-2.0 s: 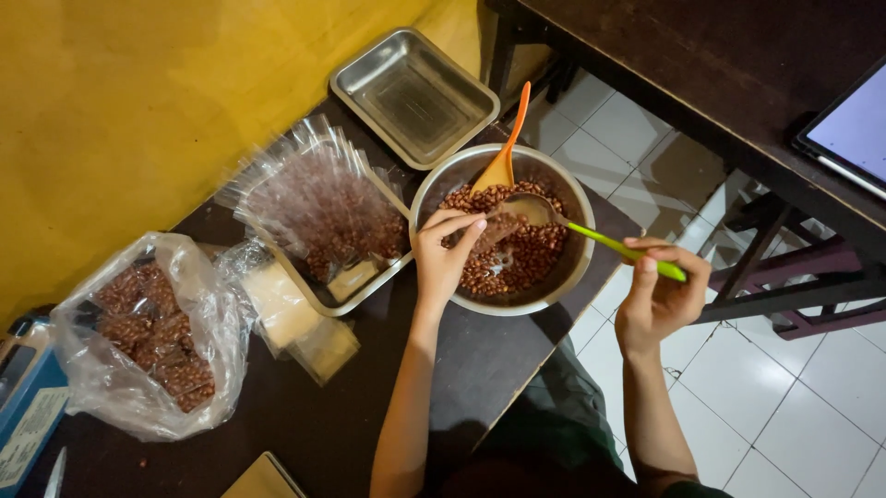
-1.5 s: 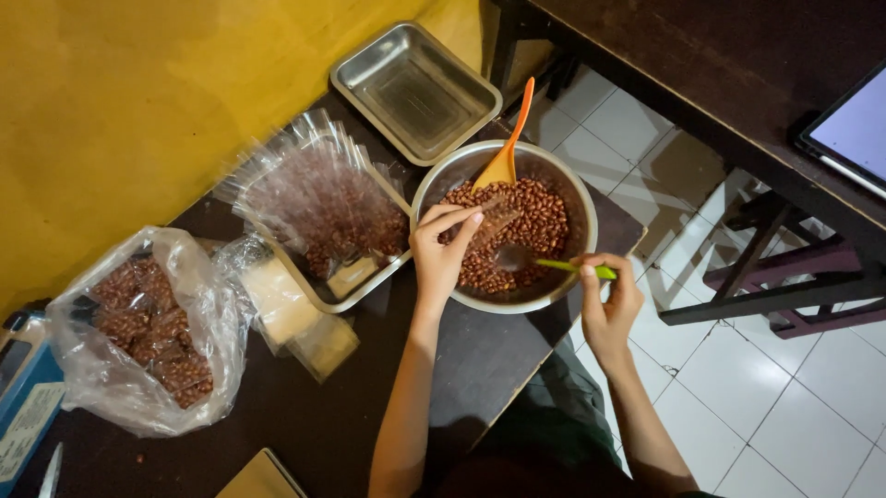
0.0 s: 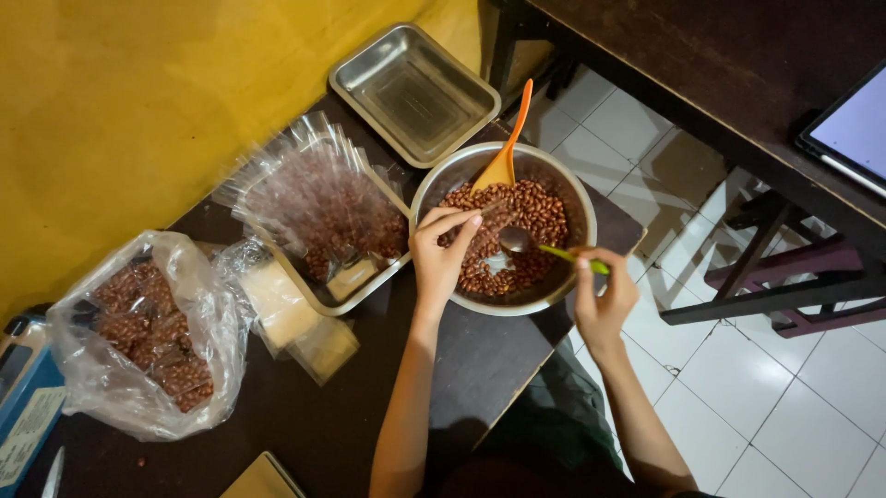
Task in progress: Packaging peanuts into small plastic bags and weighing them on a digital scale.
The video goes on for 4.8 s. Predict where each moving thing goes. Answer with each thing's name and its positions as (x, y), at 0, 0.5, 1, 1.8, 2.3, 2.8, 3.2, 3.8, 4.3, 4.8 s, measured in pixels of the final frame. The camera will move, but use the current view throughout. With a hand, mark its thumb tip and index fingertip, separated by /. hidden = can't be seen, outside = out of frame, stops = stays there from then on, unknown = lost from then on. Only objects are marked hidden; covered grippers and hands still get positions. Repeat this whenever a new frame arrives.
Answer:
green-handled metal spoon: (554, 252) (595, 241) (602, 230) (578, 255) (588, 236) (544, 271) (571, 259) (590, 230) (551, 260) (579, 256)
left hand: (481, 216)/(481, 208) (479, 215)/(481, 208) (478, 217)/(480, 211) (464, 209)/(467, 203) (480, 216)/(481, 210) (464, 208)/(469, 202) (468, 210)/(471, 204) (482, 219)/(483, 213) (464, 209)/(467, 204) (468, 211)/(472, 205)
right hand: (583, 254)/(583, 252) (653, 238)/(657, 239) (662, 255)/(667, 256) (637, 246)/(637, 243) (644, 251)/(649, 255) (573, 270)/(575, 266) (631, 251)/(633, 250) (644, 247)/(652, 250) (585, 264)/(585, 262) (642, 246)/(642, 245)

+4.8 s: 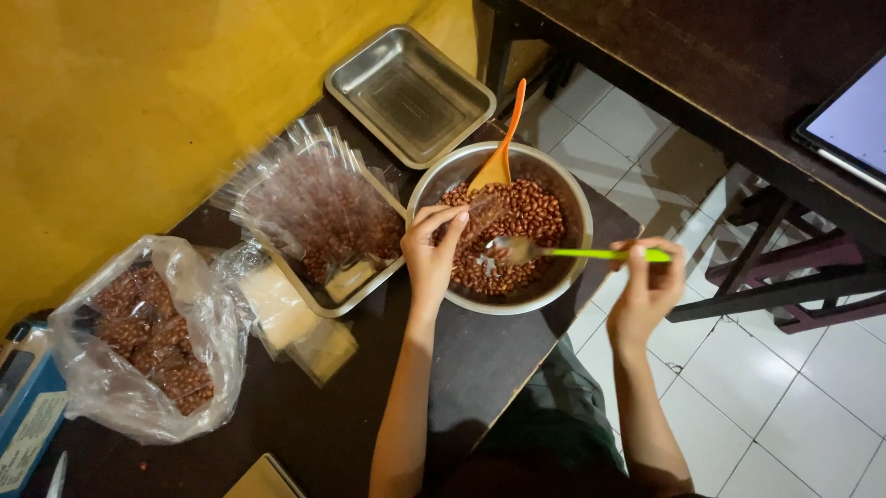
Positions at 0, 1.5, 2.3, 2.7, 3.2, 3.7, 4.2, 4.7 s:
green-handled metal spoon: (576, 253) (542, 270) (623, 232) (579, 244) (574, 255) (557, 270) (619, 229) (618, 223)
small clear bag of peanuts: (480, 216) (469, 213) (492, 233) (488, 236) (476, 218) (479, 220) (490, 231) (490, 234)
left hand: (464, 210)/(468, 203) (449, 205)/(450, 196) (480, 227)/(481, 216) (483, 225)/(485, 217) (458, 209)/(464, 204) (458, 209)/(465, 204) (476, 226)/(480, 214) (477, 227)/(482, 217)
right hand: (638, 241)/(638, 241) (572, 257)/(572, 255) (698, 224)/(698, 225) (630, 250)/(634, 254) (614, 246)/(615, 243) (616, 251)/(613, 247) (696, 222)/(698, 224) (693, 213)/(694, 217)

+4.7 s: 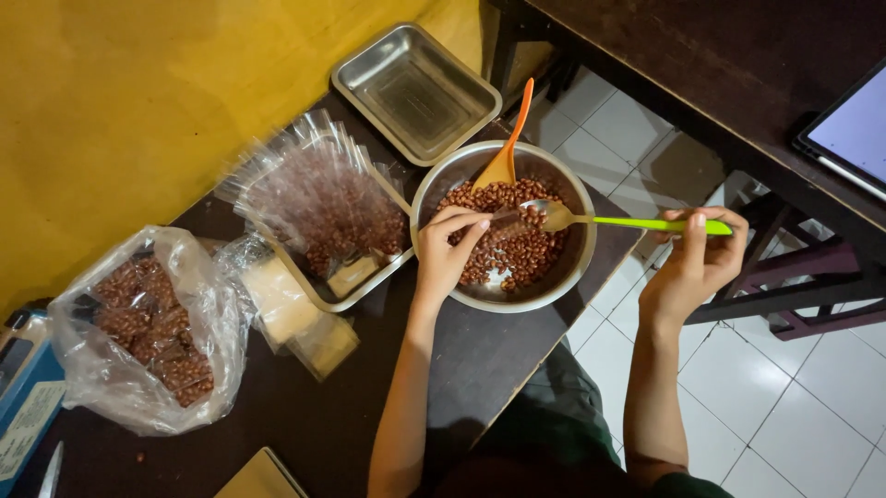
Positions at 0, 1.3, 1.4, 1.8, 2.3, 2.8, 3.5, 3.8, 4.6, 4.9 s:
green-handled metal spoon: (626, 221) (615, 242) (616, 243) (572, 250) (580, 261) (609, 228) (633, 229) (571, 254) (560, 256) (560, 255)
small clear bag of peanuts: (497, 230) (491, 267) (492, 266) (502, 241) (489, 237) (492, 242) (466, 216) (470, 214) (498, 236) (505, 237)
left hand: (484, 223)/(489, 213) (492, 266)/(493, 262) (494, 265)/(496, 260) (494, 237)/(495, 229) (488, 226)/(488, 218) (489, 244)/(490, 228) (449, 195)/(459, 200) (421, 193)/(463, 189) (526, 260)/(523, 213) (541, 273)/(528, 204)
right hand: (701, 212)/(701, 216) (684, 228)/(684, 229) (683, 228)/(684, 229) (613, 237)/(612, 232) (641, 231)/(640, 228) (682, 209)/(682, 213) (703, 242)/(709, 240) (615, 245)/(616, 241) (588, 248)/(596, 237) (591, 248)/(605, 234)

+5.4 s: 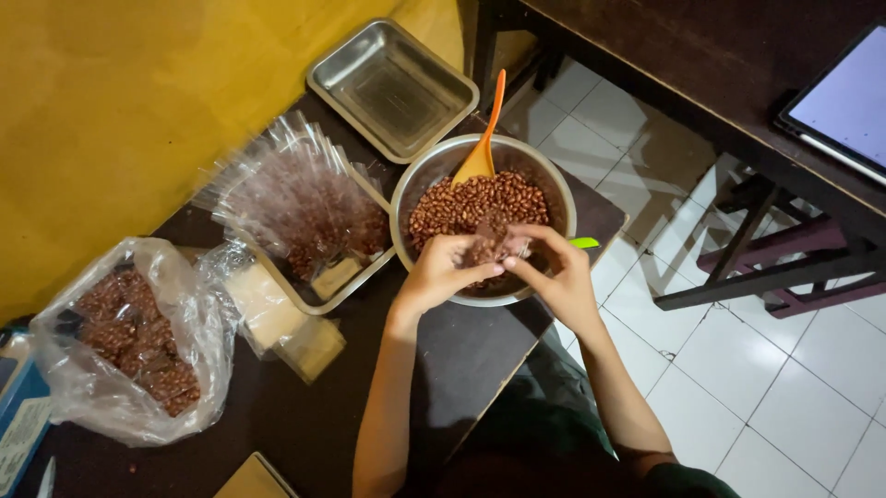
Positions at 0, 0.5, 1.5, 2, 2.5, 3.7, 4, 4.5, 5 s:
small clear bag of peanuts: (491, 246) (480, 255) outside outside outside outside (282, 415) (468, 248) (498, 217)
left hand: (509, 268)/(503, 257) (487, 272)/(484, 254) outside outside outside outside (251, 419)/(252, 419) (461, 256)/(450, 236) (499, 219)/(490, 211)
right hand: (499, 261)/(510, 227) (488, 261)/(495, 243) outside/(236, 490) (228, 487)/(220, 487) (228, 460)/(218, 473) (235, 470)/(237, 467) (294, 402)/(278, 373) (458, 253)/(455, 240) (498, 220)/(491, 217)

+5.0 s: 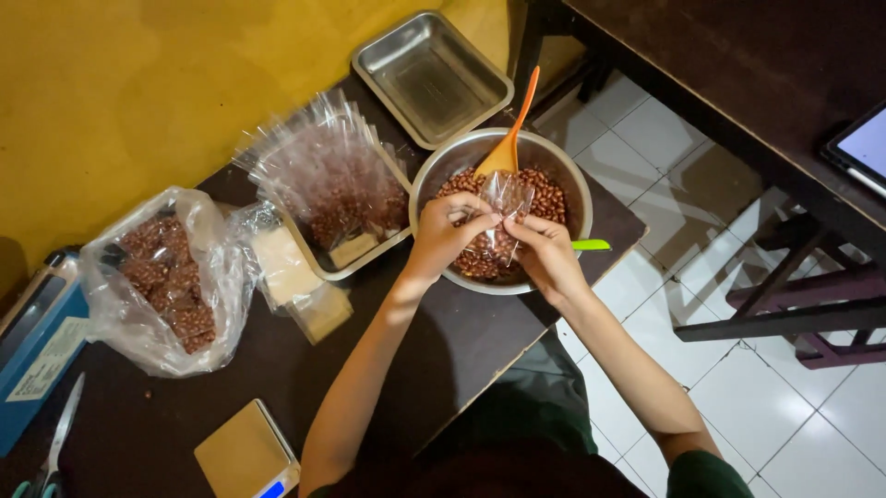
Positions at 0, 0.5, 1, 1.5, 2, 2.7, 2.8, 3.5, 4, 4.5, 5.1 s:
small clear bag of peanuts: (503, 217) (497, 217) (497, 222) (493, 223) (494, 227) (495, 216) (498, 216) (406, 259) (263, 401) (220, 461) (217, 460)
left hand: (501, 218)/(495, 209) (498, 213)/(492, 209) (518, 216)/(500, 206) (507, 208)/(494, 207) (502, 221)/(494, 220) (505, 213)/(494, 199) (499, 200)/(495, 194) (380, 265)/(378, 258) (246, 429)/(242, 426) (192, 494)/(183, 496) outside
right hand: (503, 220)/(497, 217) (500, 223)/(496, 228) (504, 218)/(497, 226) (508, 217)/(498, 224) (516, 206)/(504, 210) (504, 219)/(497, 227) (506, 218)/(501, 219) (422, 237)/(425, 230) (267, 389)/(262, 378) (214, 440)/(211, 435) (222, 394)/(219, 405)

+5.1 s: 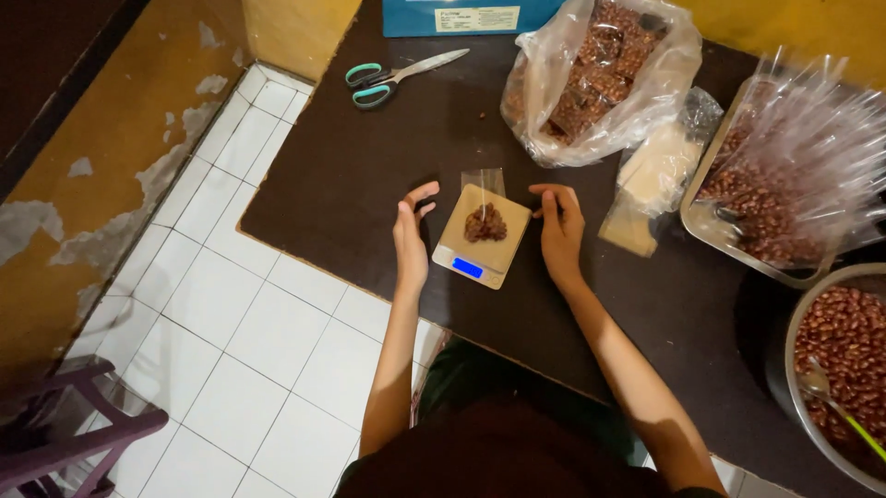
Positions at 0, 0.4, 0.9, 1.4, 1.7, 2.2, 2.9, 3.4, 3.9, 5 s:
small clear bag of peanuts: (486, 214) (486, 214) (489, 217) (643, 215) (744, 201) (757, 210) hidden hidden hidden hidden
small empty clear plastic bag: hidden hidden hidden hidden hidden hidden (674, 238) (643, 231) (676, 237) (673, 262)
left hand: (399, 201)/(434, 187) (409, 200)/(435, 186) (472, 203)/(470, 202) (631, 202)/(635, 204) (753, 194)/(753, 196) (764, 203)/(763, 201) (676, 239)/(688, 238) (638, 241)/(640, 233) (664, 250)/(666, 193) (678, 268)/(665, 254)
right hand: (551, 190)/(533, 190) (550, 192)/(534, 191) (528, 200)/(525, 185) (658, 252)/(653, 240) (753, 277)/(747, 266) (752, 279)/(748, 268) (669, 273)/(671, 265) (643, 247)/(644, 239) (699, 247)/(691, 247) (669, 255)/(687, 284)

